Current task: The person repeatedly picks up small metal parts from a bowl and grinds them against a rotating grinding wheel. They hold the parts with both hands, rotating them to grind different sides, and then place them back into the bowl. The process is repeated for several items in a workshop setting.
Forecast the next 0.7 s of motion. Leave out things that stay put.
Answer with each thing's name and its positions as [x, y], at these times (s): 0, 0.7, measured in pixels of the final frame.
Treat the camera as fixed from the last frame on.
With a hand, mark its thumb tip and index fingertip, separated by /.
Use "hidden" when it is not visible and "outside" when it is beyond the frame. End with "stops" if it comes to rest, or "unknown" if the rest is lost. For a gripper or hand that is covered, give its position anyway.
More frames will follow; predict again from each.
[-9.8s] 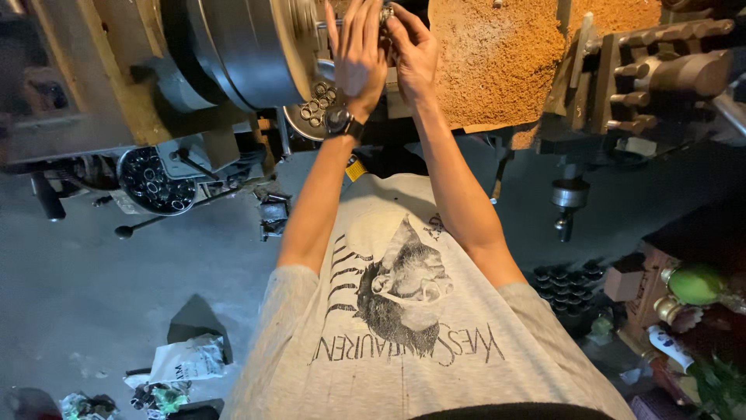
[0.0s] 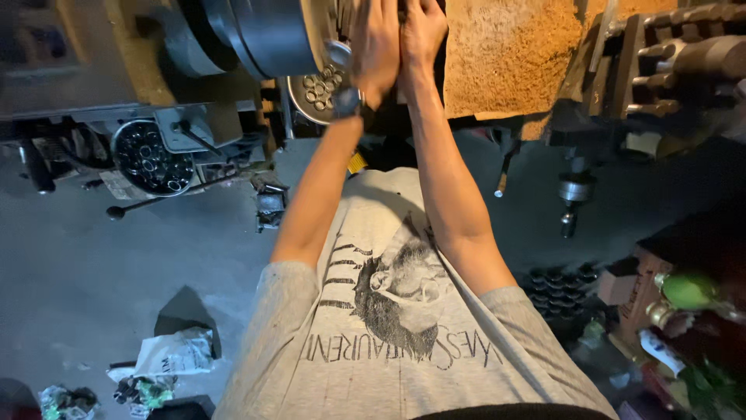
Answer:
right hand: outside/[407, 2] [435, 103]/[454, 80]

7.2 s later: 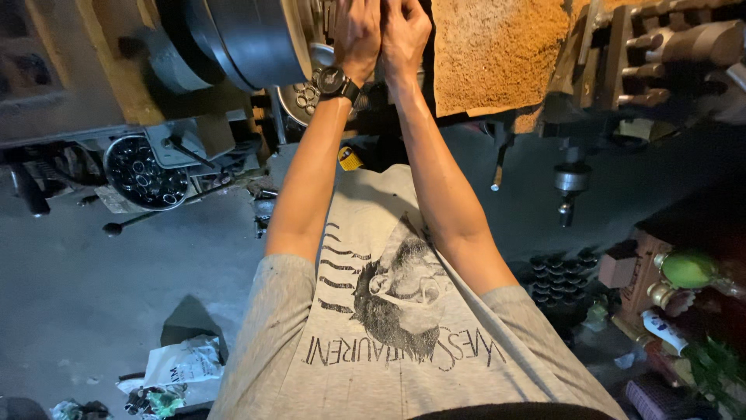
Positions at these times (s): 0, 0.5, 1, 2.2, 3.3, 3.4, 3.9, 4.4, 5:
small shiny metal ring: hidden hidden hidden hidden hidden hidden [383, 132] [431, 31] outside
right hand: outside/[382, 6] outside/[378, 4] outside/[376, 1] [381, 191]/[382, 171] [449, 192]/[456, 183] [460, 194]/[467, 184] [414, 145]/[409, 138] [427, 40]/[431, 23] outside

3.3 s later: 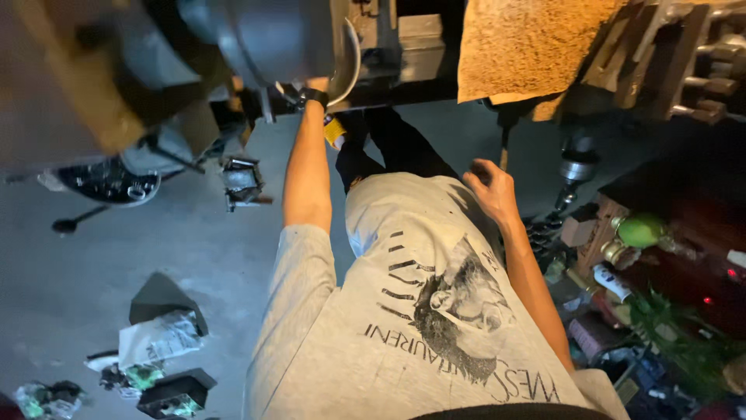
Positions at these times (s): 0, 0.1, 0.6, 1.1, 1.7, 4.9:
small shiny metal ring: hidden hidden [409, 119] [489, 3] outside outside
left hand: [340, 45]/[326, 15] [331, 64]/[312, 51] [416, 131]/[412, 130] [476, 50]/[469, 11] outside unknown
right hand: [467, 180]/[472, 168] [477, 180]/[483, 169] [439, 131]/[431, 121] [485, 16]/outside outside outside

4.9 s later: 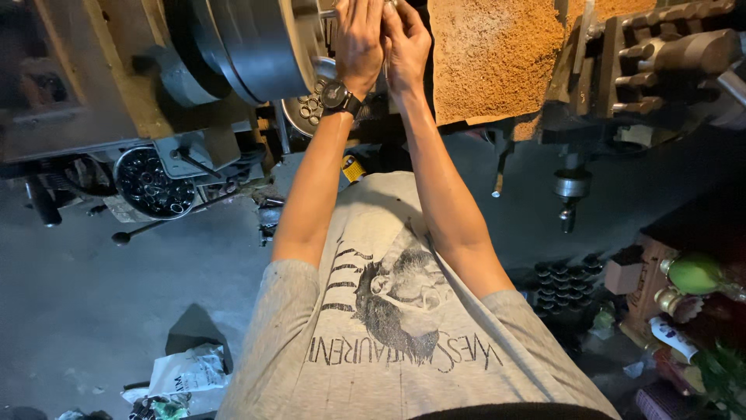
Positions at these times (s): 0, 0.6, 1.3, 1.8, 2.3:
right hand: outside [386, 2]/[379, 0] [384, 1]/outside [382, 2]/outside [382, 1]/outside

